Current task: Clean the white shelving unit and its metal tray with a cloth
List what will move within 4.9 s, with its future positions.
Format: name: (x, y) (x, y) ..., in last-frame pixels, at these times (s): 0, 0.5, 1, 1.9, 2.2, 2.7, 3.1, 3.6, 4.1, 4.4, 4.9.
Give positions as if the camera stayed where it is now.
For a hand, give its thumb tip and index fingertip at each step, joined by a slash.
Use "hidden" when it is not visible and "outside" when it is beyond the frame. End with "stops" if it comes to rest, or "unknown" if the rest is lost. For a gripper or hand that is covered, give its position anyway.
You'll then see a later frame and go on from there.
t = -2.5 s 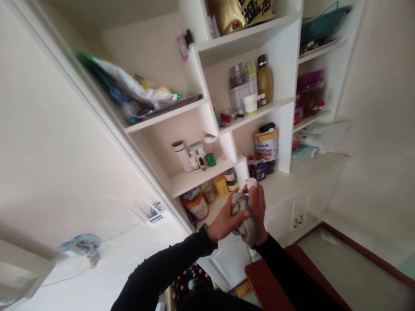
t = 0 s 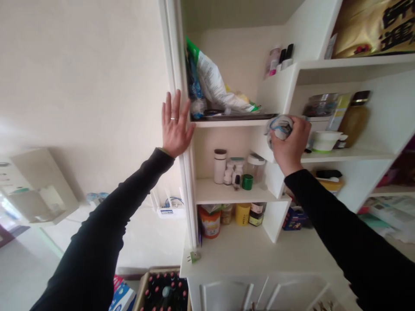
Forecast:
grey cleaning cloth: (279, 129) (192, 140) (183, 123) (186, 101) (185, 146) (189, 166) (191, 180) (194, 194) (199, 248) (170, 276) (194, 190)
left hand: (199, 124)/(192, 103) (171, 126)/(165, 100) (162, 135)/(158, 111) (164, 151)/(173, 140) (170, 153)/(180, 143) (176, 156)/(184, 145) (155, 163)/(171, 153) (159, 197)/(173, 187) (203, 266)/(193, 241) (171, 276)/(165, 267) (196, 198)/(189, 183)
right hand: (269, 130)/(281, 118) (190, 145)/(190, 133) (181, 134)/(182, 113) (185, 113)/(185, 91) (185, 151)/(184, 131) unknown

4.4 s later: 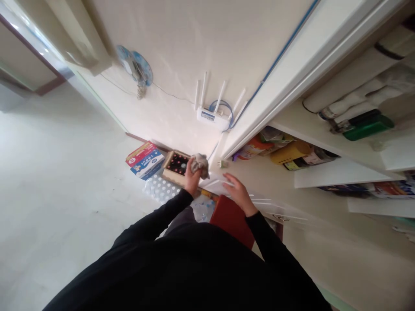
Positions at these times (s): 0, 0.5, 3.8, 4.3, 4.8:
grey cleaning cloth: (200, 165) (291, 95) (224, 154) (223, 158) (248, 185)
green plug adapter: (223, 163) hidden hidden (247, 200) (263, 212)
left hand: (203, 166)/(196, 158) (289, 111)/(285, 79) (227, 150)/(226, 145) (223, 161)/(223, 157) (240, 192)/(250, 188)
right hand: (222, 181)/(220, 174) (223, 170)/(220, 162) unknown

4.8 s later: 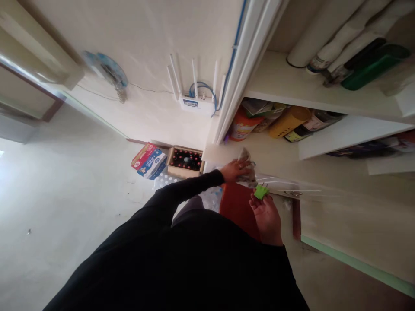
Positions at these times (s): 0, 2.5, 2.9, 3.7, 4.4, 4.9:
grey cleaning cloth: (246, 167) (174, 206) (179, 185) (254, 204) (292, 156) (305, 167)
yellow-green medicine box with white packet: hidden hidden hidden (271, 106) (271, 106) (280, 106)
left hand: (239, 176)/(249, 170) (175, 200)/(174, 204) (181, 183)/(179, 185) (250, 202)/(249, 193) (252, 118)/(250, 98) (261, 97)/(258, 93)
right hand: (262, 193)/(260, 190) (178, 165)/(179, 168) (181, 190)/(184, 189) (259, 199)/(259, 190) (268, 155)/(276, 152) unknown

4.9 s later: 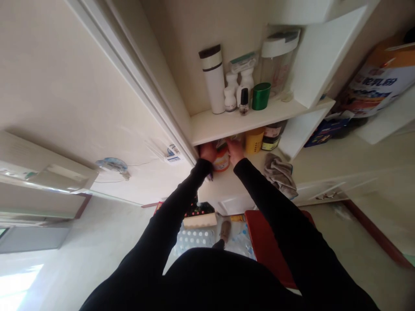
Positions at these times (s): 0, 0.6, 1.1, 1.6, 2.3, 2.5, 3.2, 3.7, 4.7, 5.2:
grey cleaning cloth: (280, 175) (280, 175) (280, 175) (280, 175) (280, 175) (280, 175) (280, 175) (273, 168) (204, 134) (209, 143)
yellow-green medicine box with white packet: (228, 140) (234, 141) (237, 144) (243, 143) (255, 162) (265, 171) (273, 189) (234, 182) (184, 191) (193, 187)
left hand: (220, 136)/(218, 134) (218, 148)/(221, 143) (216, 148)/(217, 146) (215, 143)/(214, 136) (239, 176)/(236, 164) (238, 172)/(234, 162) (259, 204)/(260, 184) (226, 196)/(224, 182) (191, 206)/(182, 193) (195, 203)/(188, 189)

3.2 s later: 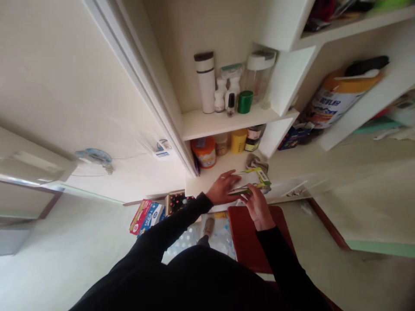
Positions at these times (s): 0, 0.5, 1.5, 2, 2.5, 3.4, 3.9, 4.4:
grey cleaning cloth: (258, 164) (253, 167) (197, 132) (201, 141) (251, 138) (250, 165) (248, 170) (246, 169)
yellow-green medicine box with white packet: (250, 181) (219, 176) (180, 184) (188, 181) (205, 180) (213, 178) (213, 132) (209, 121)
left hand: (240, 197)/(241, 179) (211, 191)/(211, 177) (179, 198)/(171, 185) (182, 196)/(176, 182) (198, 196)/(197, 181) (200, 191)/(203, 177) (200, 150)/(202, 133) (195, 136)/(198, 122)
right hand: (247, 183)/(249, 186) (246, 172)/(250, 167) (199, 134)/(193, 128) (196, 130)/(192, 127) (256, 134)/(245, 125) (242, 168)/(240, 163) (238, 174)/(238, 169) (238, 173)/(238, 168)

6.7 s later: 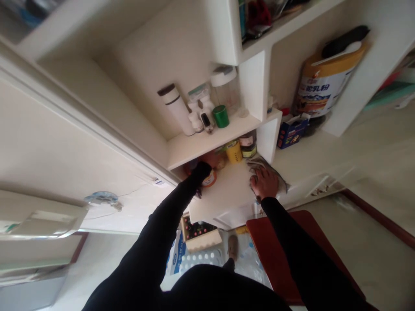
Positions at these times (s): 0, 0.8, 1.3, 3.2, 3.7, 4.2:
nail polish bottle with black cap: (206, 123) (207, 124) (192, 133) hidden hidden hidden
left hand: (222, 156)/(224, 151) (213, 131)/(207, 130) (198, 140)/(195, 139) unknown

